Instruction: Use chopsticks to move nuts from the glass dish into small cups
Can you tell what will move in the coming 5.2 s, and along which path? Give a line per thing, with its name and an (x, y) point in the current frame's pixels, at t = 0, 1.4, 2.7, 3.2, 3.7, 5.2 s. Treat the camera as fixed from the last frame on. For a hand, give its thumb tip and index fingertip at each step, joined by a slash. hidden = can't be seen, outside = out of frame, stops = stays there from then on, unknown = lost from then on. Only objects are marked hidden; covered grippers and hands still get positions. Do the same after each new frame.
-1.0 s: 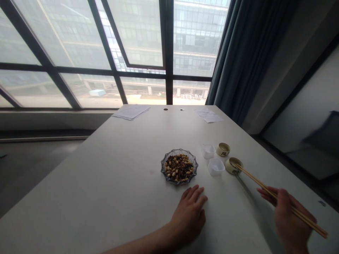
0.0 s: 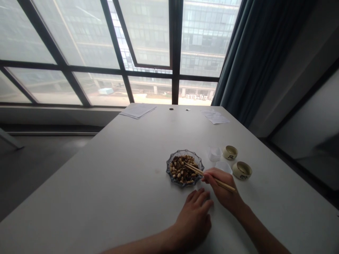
pair of wooden chopsticks: (210, 177) (207, 179) (293, 205) (296, 205) (217, 182) (207, 174)
right hand: (207, 175)/(204, 181) (202, 177)/(198, 180) (287, 192)/(279, 193) (289, 190)/(280, 191) (213, 179)/(210, 184) (203, 167)/(201, 171)

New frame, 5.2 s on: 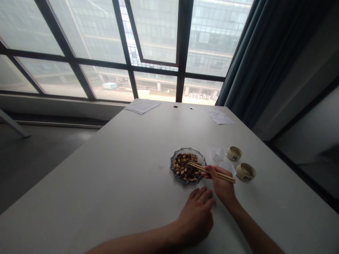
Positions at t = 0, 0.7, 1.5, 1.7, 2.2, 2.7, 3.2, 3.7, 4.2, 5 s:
pair of wooden chopsticks: (211, 172) (234, 175) (300, 215) (302, 214) (223, 174) (208, 167) (208, 165) (209, 167) stops
right hand: (208, 165)/(205, 169) (238, 169)/(232, 171) (291, 203)/(285, 201) (293, 202)/(287, 200) (219, 169)/(216, 173) (201, 163)/(200, 170) (201, 160)/(200, 168) (203, 162)/(203, 171) (204, 163)/(203, 174) (205, 163)/(203, 171)

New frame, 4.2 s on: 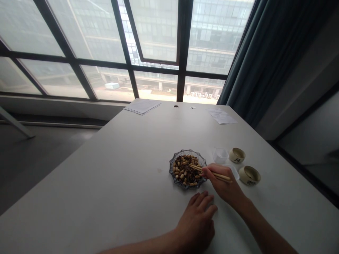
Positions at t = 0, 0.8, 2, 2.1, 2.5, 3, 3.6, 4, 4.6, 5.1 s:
pair of wooden chopsticks: (210, 173) (212, 173) (207, 168) (208, 168) (218, 170) (312, 198) (309, 206) (313, 213) (323, 223) (320, 222)
right hand: (204, 168)/(204, 179) (206, 168)/(204, 175) (200, 163)/(202, 175) (202, 163)/(203, 174) (211, 166)/(209, 174) (302, 188)/(293, 188) (299, 191)/(292, 194) (307, 198)/(296, 198) (317, 206)/(304, 207) (313, 207)/(302, 207)

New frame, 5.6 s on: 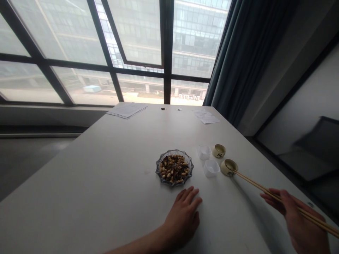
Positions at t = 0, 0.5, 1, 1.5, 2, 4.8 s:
pair of wooden chopsticks: (285, 202) (239, 182) (190, 160) (190, 159) (201, 154) (205, 157)
left hand: (195, 215)/(203, 204) (195, 215)/(203, 203) (199, 218)/(203, 204) (200, 220)/(202, 205) (202, 219)/(202, 207) (196, 221)/(203, 206)
right hand: (278, 189)/(272, 190) (234, 170)/(227, 174) (184, 156)/(185, 167) (182, 155)/(185, 166) (193, 149)/(195, 161) (198, 151)/(200, 161)

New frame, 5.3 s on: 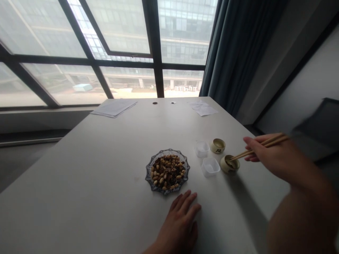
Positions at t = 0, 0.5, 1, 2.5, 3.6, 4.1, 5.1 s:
pair of wooden chopsticks: (258, 148) (251, 145) (197, 163) (261, 147) (245, 145) (233, 149) (209, 156)
right hand: (244, 139)/(246, 149) (232, 137)/(233, 147) (184, 158)/(192, 171) (243, 139)/(246, 145) (229, 141)/(236, 146) (215, 143)/(218, 155) (196, 151)/(202, 165)

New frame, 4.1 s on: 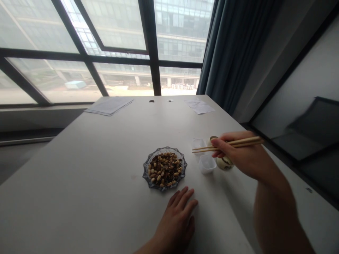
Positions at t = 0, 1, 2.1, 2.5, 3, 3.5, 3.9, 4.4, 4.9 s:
pair of wooden chopsticks: (228, 145) (205, 153) (230, 143) (193, 161) (191, 164) (222, 160) (248, 147) (234, 144) (239, 143)
right hand: (211, 140)/(214, 152) (193, 148)/(198, 162) (215, 136)/(216, 146) (180, 158)/(188, 169) (179, 161)/(190, 173) (203, 153)/(211, 167) (233, 141)/(236, 148) (222, 141)/(226, 145) (226, 138)/(229, 143)

